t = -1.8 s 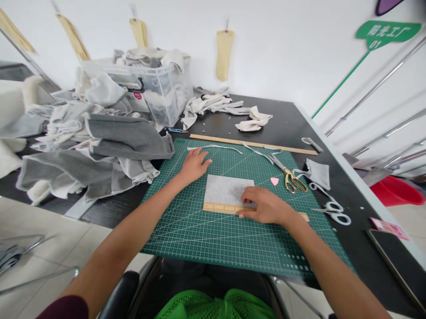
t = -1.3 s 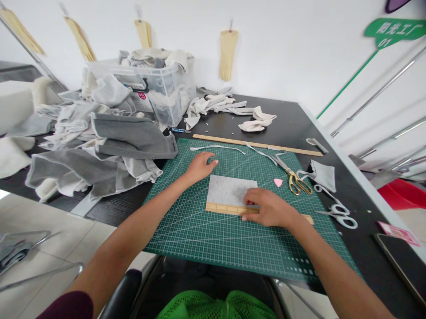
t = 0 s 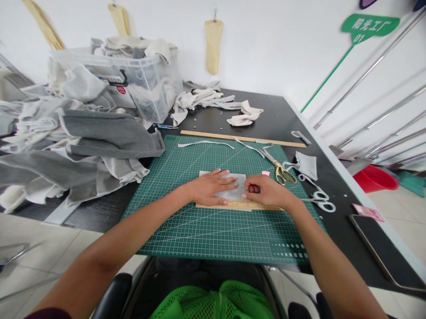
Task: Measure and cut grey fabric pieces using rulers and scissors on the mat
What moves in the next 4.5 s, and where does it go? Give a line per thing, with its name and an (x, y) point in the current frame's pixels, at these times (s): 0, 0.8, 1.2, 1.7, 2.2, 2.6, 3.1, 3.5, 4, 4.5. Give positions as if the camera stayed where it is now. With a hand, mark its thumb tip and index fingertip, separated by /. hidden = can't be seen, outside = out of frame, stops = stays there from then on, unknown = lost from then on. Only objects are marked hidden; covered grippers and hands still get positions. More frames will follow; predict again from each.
pink tailor's chalk: (266, 174) (266, 174) (266, 174) (266, 174) (266, 174) (266, 174) (266, 174) (266, 173) (265, 173) (240, 195)
left hand: (228, 204)/(240, 186) (214, 174)/(217, 159) (210, 168)/(206, 151) (211, 180)/(209, 156) (226, 189)/(234, 174) (228, 210)/(234, 203) (223, 208)/(227, 203) (220, 204)/(223, 201) stops
right hand: (244, 196)/(249, 194) (235, 211)/(240, 201) (230, 210)/(233, 204) (229, 209)/(233, 204) (242, 188)/(243, 191) (243, 190)/(243, 190) (244, 190)/(244, 188) (255, 175)/(254, 177) (263, 175)/(266, 174) (233, 209)/(237, 202)

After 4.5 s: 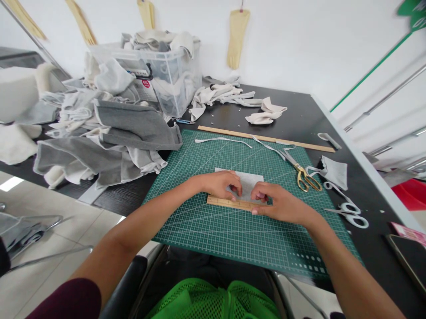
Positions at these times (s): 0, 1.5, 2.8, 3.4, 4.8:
short wooden ruler: (260, 208) (260, 208) (266, 210) (280, 182) (282, 189)
pink tailor's chalk: (261, 197) hidden (260, 202) (288, 180) hidden
left hand: (235, 201)/(241, 199) (222, 158)/(222, 161) (241, 189)/(241, 179) (240, 187)/(239, 178) (255, 203)/(241, 186)
right hand: (251, 211)/(255, 204) (250, 215)/(252, 206) (253, 214)/(258, 210) (273, 182)/(278, 188) (271, 177)/(272, 185)

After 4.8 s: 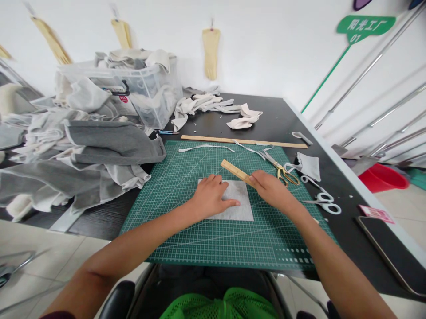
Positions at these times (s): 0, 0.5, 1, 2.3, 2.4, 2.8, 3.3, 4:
short wooden ruler: (262, 188) (266, 187) (266, 188) (265, 188) (264, 188) (247, 207) (248, 208) (248, 211)
left hand: (238, 206)/(225, 190) (239, 230)/(247, 199) unknown
right hand: (251, 178)/(253, 185) (255, 175)/(257, 182) (254, 176)/(256, 184) (253, 177)/(256, 185) (251, 178)/(254, 187) (233, 202)/(236, 206) (239, 196)/(242, 200) (243, 198)/(244, 195)

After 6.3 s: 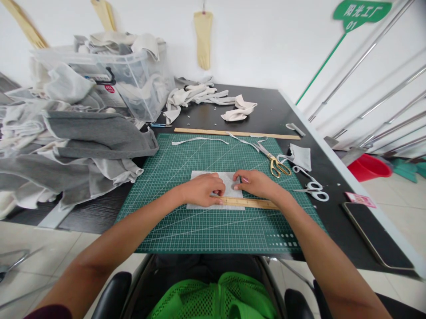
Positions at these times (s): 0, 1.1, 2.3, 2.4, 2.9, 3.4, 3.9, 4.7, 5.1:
short wooden ruler: (243, 202) (233, 205) stops
pink tailor's chalk: (244, 180) (244, 180) (232, 198) (232, 198) (231, 199) (232, 201) (232, 201) (232, 202) (240, 193)
left hand: (222, 204)/(221, 199) (219, 210)/(228, 204) (217, 188)/(217, 174) (217, 188)/(217, 174) (217, 188)/(217, 175) (217, 189)/(218, 177) (217, 192)/(218, 177) (217, 192)/(221, 173) (220, 196)/(226, 197)
right hand: (235, 187)/(234, 181) (235, 188)/(235, 181) (222, 205)/(222, 203) (223, 205)/(223, 203) (223, 205)/(222, 203) (223, 210)/(223, 202) (223, 210)/(223, 202) (223, 211)/(222, 202) (232, 201)/(229, 199)

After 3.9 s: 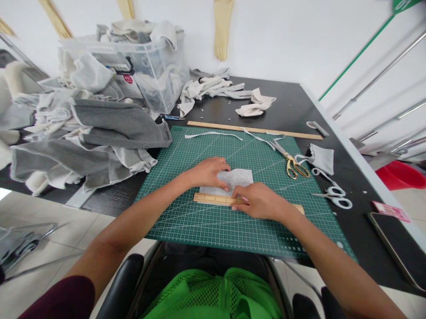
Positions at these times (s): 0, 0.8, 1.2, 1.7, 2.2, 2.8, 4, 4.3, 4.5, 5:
pink tailor's chalk: (244, 199) (244, 200) (255, 191) (255, 192) (254, 194) (256, 193) (264, 192) (263, 192) (263, 191) (252, 194)
left hand: (230, 188)/(231, 174) (229, 189)/(235, 169) (233, 193)/(239, 194) (232, 196)/(237, 196) (230, 206)/(239, 195) stops
right hand: (235, 207)/(234, 199) (235, 208)/(234, 199) (245, 199)/(242, 197) (248, 202)/(248, 202) (245, 205)/(249, 202) (248, 204)/(252, 202) (259, 206)/(259, 203) (259, 206)/(259, 203) (257, 206)/(259, 203) (243, 205)/(246, 202)

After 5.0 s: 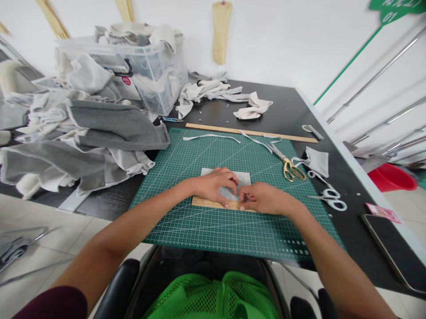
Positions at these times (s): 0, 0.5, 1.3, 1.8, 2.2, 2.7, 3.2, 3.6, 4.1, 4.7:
pink tailor's chalk: (250, 197) (249, 197) (260, 184) (264, 176) hidden hidden hidden hidden hidden hidden
left hand: (230, 208)/(237, 197) (232, 194)/(242, 178) (236, 198)/(246, 180) (239, 212)/(250, 187) unknown
right hand: (241, 207)/(244, 205) (242, 209)/(244, 205) (249, 189)/(253, 191) (253, 178)/(255, 180) (250, 182)/(257, 182) (250, 175)/(259, 181) (249, 176)/(258, 180) (249, 173)/(259, 180) (250, 164)/(262, 176) (246, 175)/(262, 178)

